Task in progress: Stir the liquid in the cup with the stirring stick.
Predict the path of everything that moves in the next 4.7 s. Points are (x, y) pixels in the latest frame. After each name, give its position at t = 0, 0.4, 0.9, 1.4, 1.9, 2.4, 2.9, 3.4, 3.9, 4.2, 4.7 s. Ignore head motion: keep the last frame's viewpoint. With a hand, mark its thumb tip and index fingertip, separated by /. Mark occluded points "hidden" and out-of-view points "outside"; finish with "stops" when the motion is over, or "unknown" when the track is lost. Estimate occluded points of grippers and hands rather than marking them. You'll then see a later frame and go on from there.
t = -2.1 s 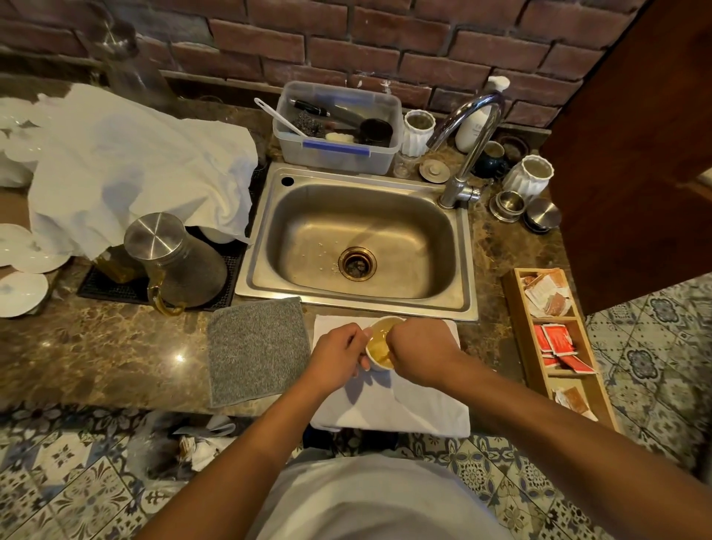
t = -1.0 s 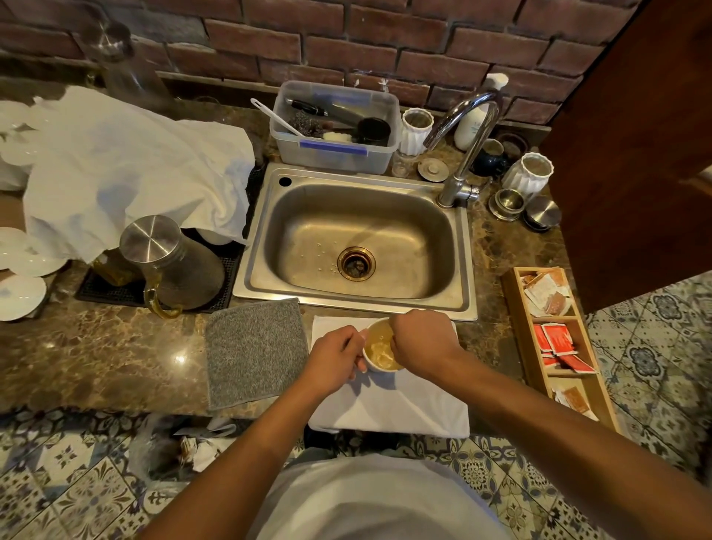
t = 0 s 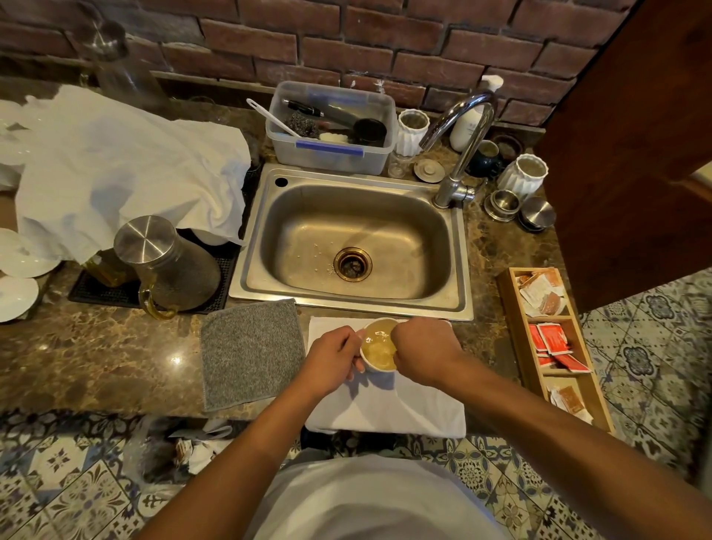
right hand: (393, 353)/(397, 341) (376, 339)/(383, 333) (385, 359)/(392, 350) (384, 336)/(391, 321) (377, 341)/(384, 341) (382, 349)/(388, 341) (380, 330)/(383, 321) (374, 336)/(380, 335) (387, 348)/(393, 340) (377, 337)/(383, 328) (385, 352)/(389, 347)

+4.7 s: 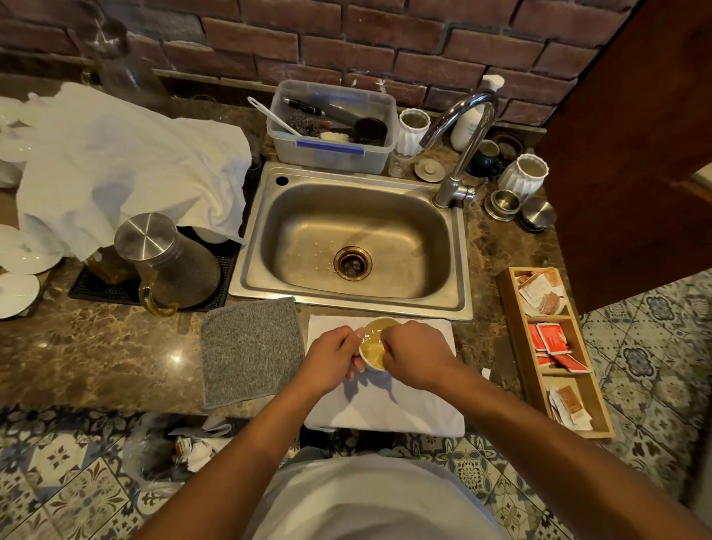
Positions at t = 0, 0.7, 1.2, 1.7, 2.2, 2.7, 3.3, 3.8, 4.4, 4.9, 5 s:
wooden stirring stick: hidden hidden hidden hidden hidden (383, 358) (379, 355) (418, 348) (480, 321) (446, 362) (446, 363)
right hand: (385, 351)/(388, 345) (388, 348)/(396, 341) (376, 341)/(384, 338) (382, 332)/(390, 318) (391, 337)/(399, 323) (386, 345)/(392, 333) (379, 343)/(388, 339) (450, 342)/(461, 355) (510, 336)/(502, 343) (464, 389)/(458, 397) (461, 390)/(455, 399)

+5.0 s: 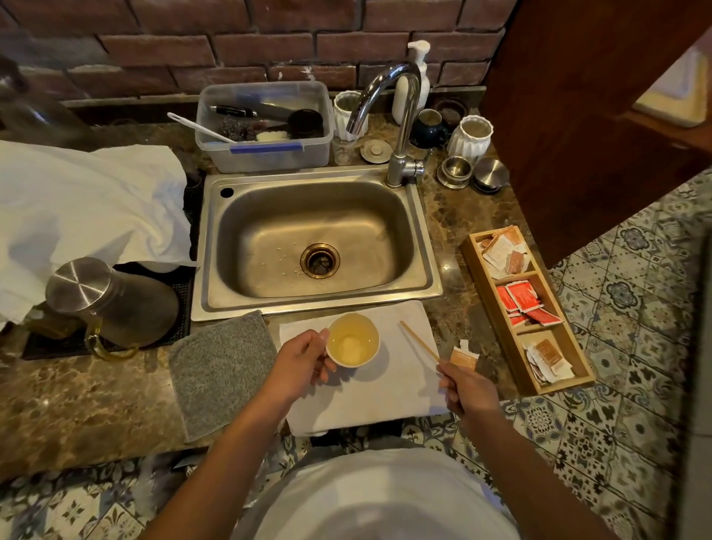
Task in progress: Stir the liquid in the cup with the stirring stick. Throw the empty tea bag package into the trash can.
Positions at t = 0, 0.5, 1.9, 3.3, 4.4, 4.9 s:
white cup: (352, 341) (353, 341) (352, 340) (335, 343) (330, 347) (330, 347)
wooden stirring stick: (422, 343) (408, 351) (404, 346) hidden (449, 349) (449, 349)
orange and white tea bag package: (464, 360) (464, 360) (464, 360) (464, 360) (470, 362) (483, 361)
left hand: (326, 332)/(328, 355) (326, 332)/(327, 355) (326, 332)/(328, 356) (303, 338)/(309, 334) (450, 329)/(452, 329) (468, 345)/(468, 335)
right hand: (441, 367)/(436, 376) (423, 373)/(422, 391) (414, 369)/(427, 389) (335, 370)/(343, 319) (469, 370)/(486, 365) (471, 366)/(484, 361)

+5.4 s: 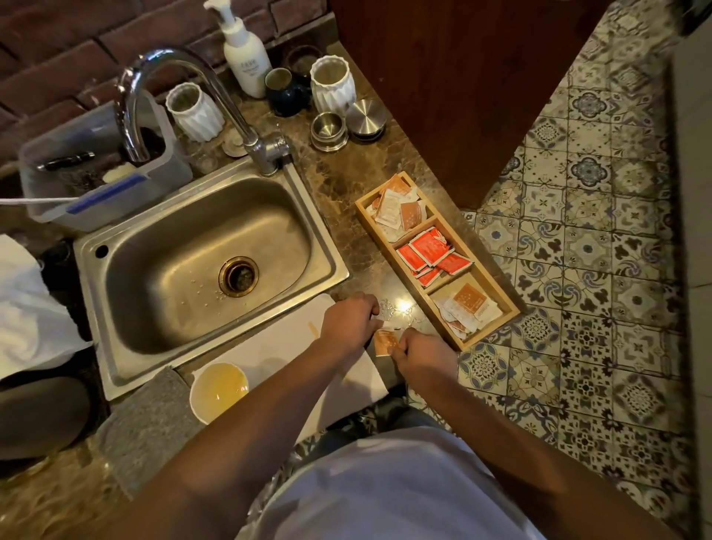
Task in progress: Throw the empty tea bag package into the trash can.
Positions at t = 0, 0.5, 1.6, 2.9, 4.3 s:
orange and white tea bag package: (386, 342) (391, 344) (373, 314) outside (203, 527)
torn white paper strip: (385, 324) (384, 325) (344, 308) outside hidden
left hand: (380, 317)/(375, 312) (377, 322)/(370, 319) (336, 321)/(343, 325) outside outside
right hand: (392, 342)/(402, 344) (399, 342)/(408, 342) (382, 320)/(385, 322) outside (213, 524)/(224, 516)

